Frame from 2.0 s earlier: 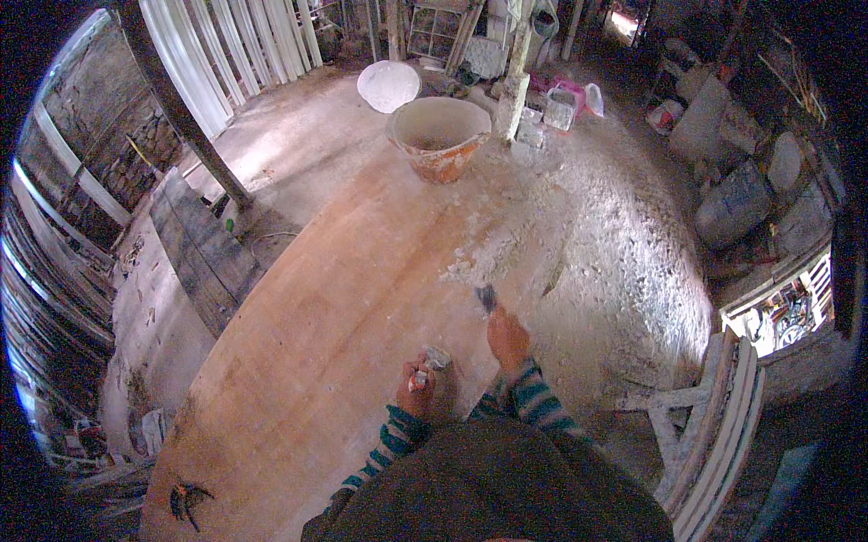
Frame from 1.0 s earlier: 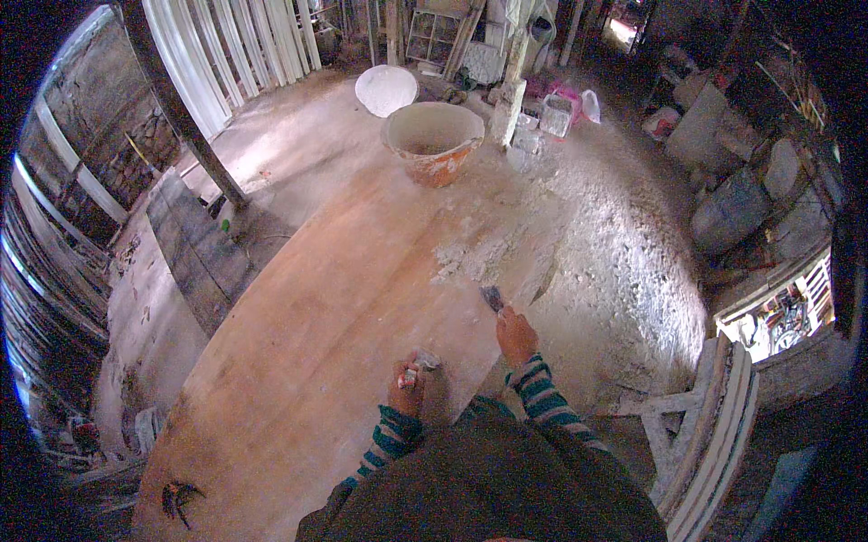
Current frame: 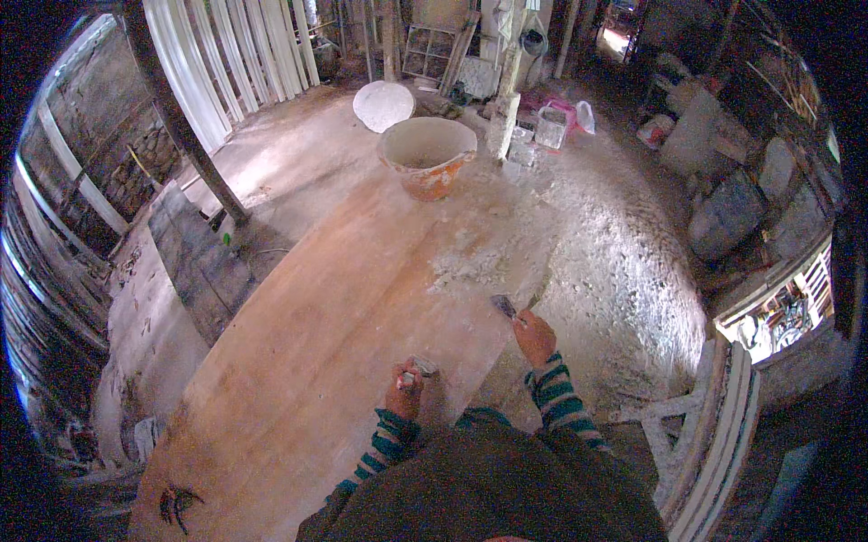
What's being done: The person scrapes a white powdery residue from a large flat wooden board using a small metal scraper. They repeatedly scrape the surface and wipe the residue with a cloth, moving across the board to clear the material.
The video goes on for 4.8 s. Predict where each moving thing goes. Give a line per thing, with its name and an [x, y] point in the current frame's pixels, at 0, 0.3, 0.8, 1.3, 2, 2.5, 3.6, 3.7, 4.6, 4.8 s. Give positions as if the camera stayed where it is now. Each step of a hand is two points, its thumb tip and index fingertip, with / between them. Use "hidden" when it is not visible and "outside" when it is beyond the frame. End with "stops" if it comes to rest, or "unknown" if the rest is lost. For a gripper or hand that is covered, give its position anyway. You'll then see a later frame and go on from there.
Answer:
small metal scraper: [506, 308] [500, 291] [501, 282] [493, 301] [491, 252] [497, 252] [497, 257] [506, 266] [499, 254] [500, 261]
small plaster-caked brush: [419, 370] [420, 370] [420, 369] [418, 374] [437, 340] [443, 342] stops
left hand: [419, 374]/[411, 369] [416, 371]/[410, 369] [422, 375]/[414, 371] [417, 381]/[412, 377] [439, 345]/[434, 343] [442, 343]/[436, 339] stops
right hand: [514, 323]/[519, 316] [504, 306]/[510, 303] [500, 294]/[506, 290] [500, 312]/[506, 307] [495, 259]/[497, 259] [502, 260]/[505, 256] [505, 258]/[502, 254] [512, 271]/[513, 269] [507, 264]/[510, 261] [505, 266]/[508, 265]

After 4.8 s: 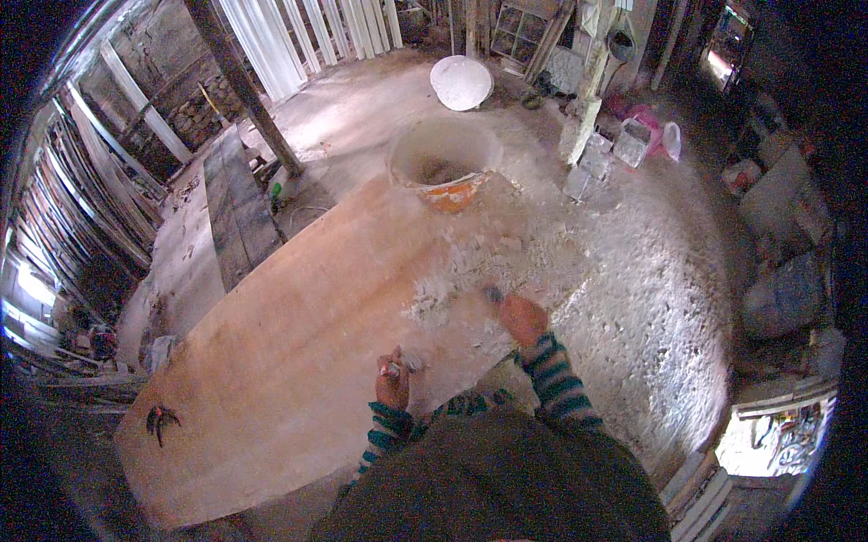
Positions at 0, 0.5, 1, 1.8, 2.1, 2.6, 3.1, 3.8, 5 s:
small metal scraper: [495, 297] [475, 317] [484, 327] [495, 369] [507, 362] [500, 364] [525, 349] [530, 348] [532, 325]
right hand: [498, 305]/[505, 303] [482, 323]/[485, 312] [496, 351]/[501, 340] [485, 393]/[498, 385] [493, 391]/[507, 380] [495, 386]/[506, 377] [513, 371]/[523, 366] [527, 367]/[535, 362] [525, 346]/[534, 344]

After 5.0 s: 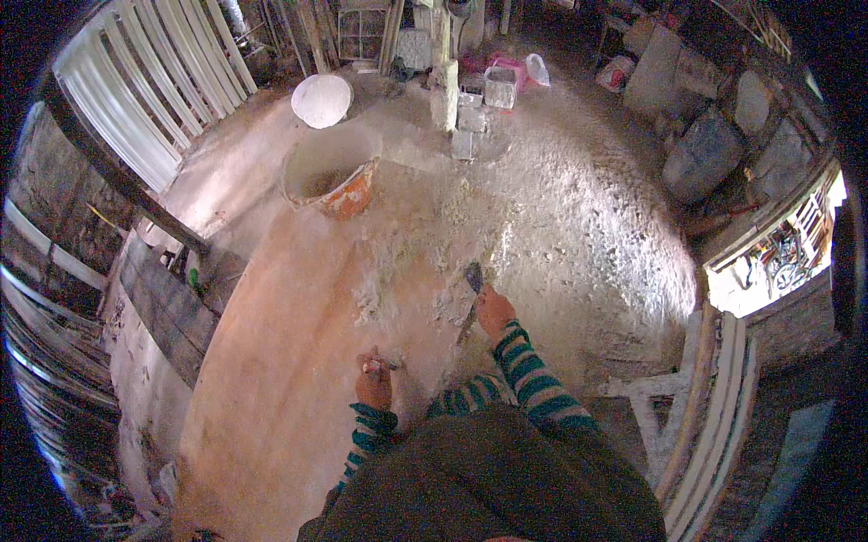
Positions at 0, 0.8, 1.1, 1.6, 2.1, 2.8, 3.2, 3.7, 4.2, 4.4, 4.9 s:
small metal scraper: [475, 279] [487, 278] [490, 287] [499, 277] [490, 277] [478, 270] [483, 278] [493, 299] [481, 340] [449, 383] [410, 419]
small plaster-caked brush: [385, 364] [386, 364] [385, 363] [384, 366] [399, 368] [389, 404] [411, 400] [359, 479] [452, 374] [397, 450] outside
left hand: [383, 363]/[381, 358] [382, 360]/[377, 350] [383, 361]/[378, 352] [382, 363]/[377, 357] [399, 371]/[394, 370] [395, 408]/[390, 408] [415, 398]/[402, 398] [365, 473]/[350, 470] [449, 381]/[440, 370] [406, 446]/[389, 437] outside
right hand: [479, 300]/[486, 295] [493, 293]/[498, 290] [499, 304]/[502, 299] [515, 292]/[517, 289] [511, 284]/[508, 280] [503, 273]/[500, 269] [508, 279]/[504, 274] [520, 305]/[516, 296] [510, 349]/[506, 338] [479, 379]/[475, 368] [423, 404]/[421, 392]

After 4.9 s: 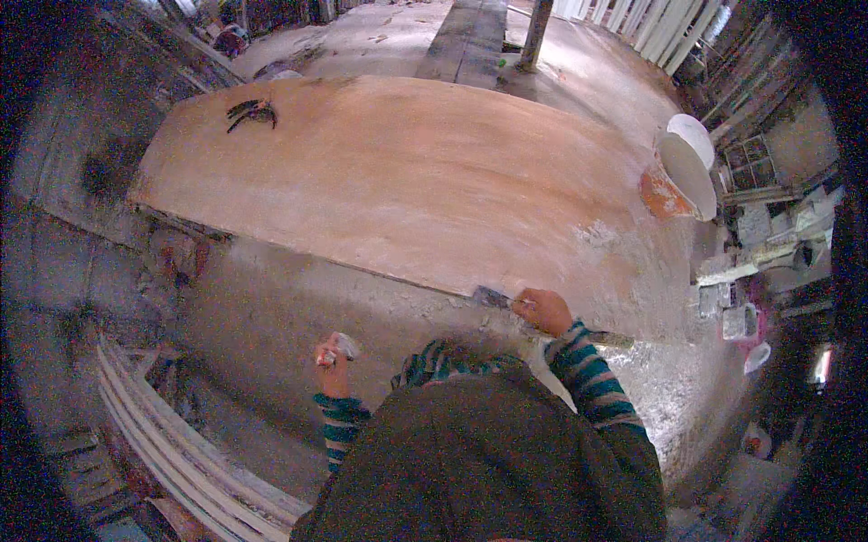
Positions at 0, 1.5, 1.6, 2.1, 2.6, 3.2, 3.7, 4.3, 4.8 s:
small metal scraper: [494, 298] [544, 327] [558, 332] [564, 342] [592, 355] [634, 343] [643, 331] [564, 295] [542, 275]
small plaster-caked brush: [340, 348] [512, 306] [540, 311] [467, 284] [421, 212] [589, 284] [590, 286] [434, 263] [443, 272]
left hand: [338, 348]/[333, 337] [503, 306]/[502, 293] [538, 317]/[541, 306] [464, 286]/[465, 276] [434, 222]/[431, 210] [590, 294]/[594, 283] [586, 288]/[587, 278] [446, 262]/[446, 258] [451, 276]/[451, 270]
right hand: [516, 308]/[523, 304] [563, 352]/[569, 347] [571, 355]/[576, 352] [574, 366]/[581, 363] [596, 383]/[600, 382] [640, 369]/[642, 368] [653, 353]/[653, 351] [582, 317]/[580, 309] [557, 291]/[558, 288]

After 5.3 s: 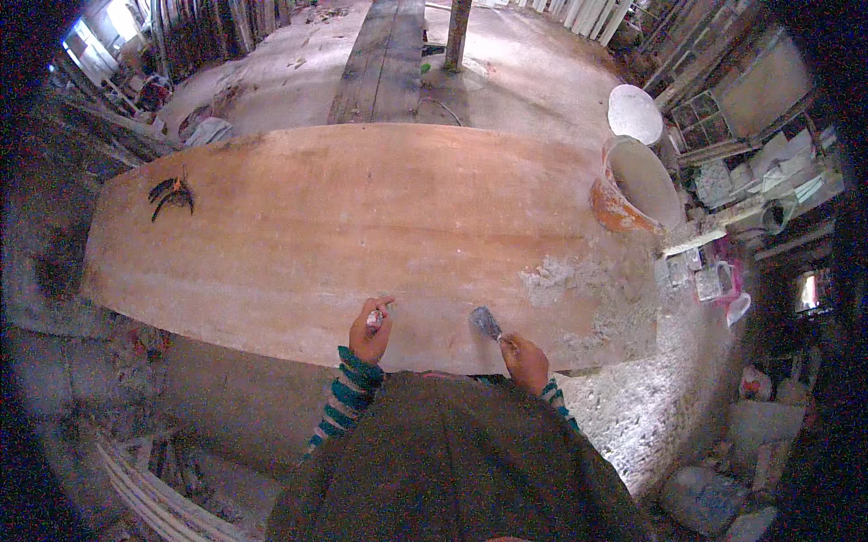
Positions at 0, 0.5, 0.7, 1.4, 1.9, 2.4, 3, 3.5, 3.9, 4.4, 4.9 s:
small metal scraper: [487, 324] [561, 323] [590, 329] [576, 325] [566, 326] [588, 344] [613, 356] [655, 358] [660, 368] [661, 380] [652, 384]
small plaster-caked brush: [377, 316] [524, 316] [542, 303] [534, 294] [392, 221] [468, 247] [596, 289] [548, 239] [636, 291] [595, 277] [650, 286]
left hand: [386, 314]/[387, 305] [511, 316]/[516, 305] [540, 309]/[546, 296] [530, 295]/[533, 286] [395, 229]/[393, 217] [472, 254]/[478, 246] [592, 294]/[593, 281] [556, 245]/[556, 232] [633, 295]/[631, 282] [604, 287]/[600, 276] [650, 292]/[650, 287]
right hand: [502, 342]/[506, 337] [569, 347]/[572, 344] [592, 357]/[595, 352] [582, 356]/[584, 350] [572, 358]/[577, 351] [588, 374]/[591, 367] [617, 381]/[618, 377] [658, 380]/[658, 377] [662, 391]/[663, 388] [661, 403]/[659, 400] [654, 405]/[653, 402]

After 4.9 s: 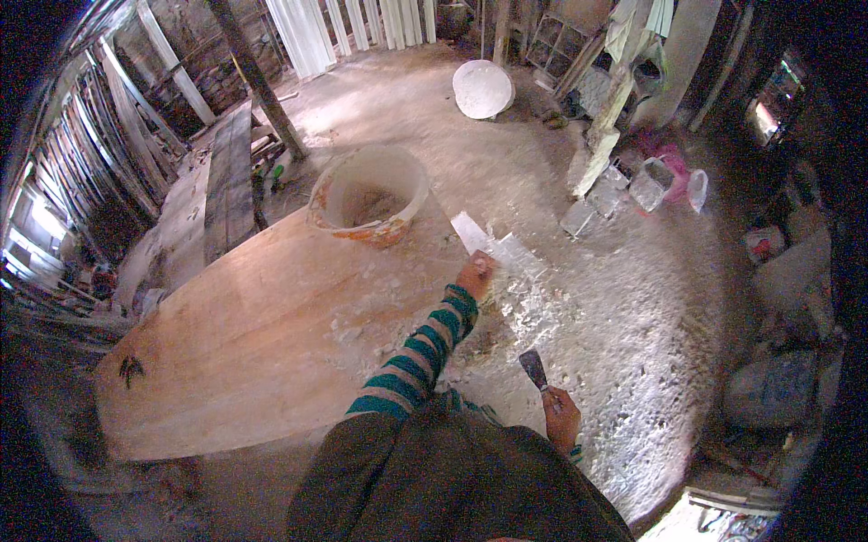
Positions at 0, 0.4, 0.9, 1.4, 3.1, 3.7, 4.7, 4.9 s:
small metal scraper: [534, 371] [533, 374] [535, 374] [536, 378] [543, 389] [545, 385] [512, 371] [510, 367]
small plaster-caked brush: [483, 264] [376, 342] [504, 312] [359, 340] [463, 310] [464, 311] [313, 364] [348, 370]
left hand: [486, 270]/[486, 265] [387, 341]/[380, 337] [502, 319]/[500, 306] [367, 348]/[366, 341] [479, 316]/[479, 304] [465, 316]/[467, 310] [324, 361]/[322, 351] [350, 376]/[344, 370]
right hand: [546, 395]/[550, 389] [546, 400]/[549, 394] [546, 399]/[550, 392] [547, 403]/[553, 397] [554, 414]/[560, 408] [555, 412]/[559, 406] [530, 392]/[534, 386] [527, 389]/[531, 382]

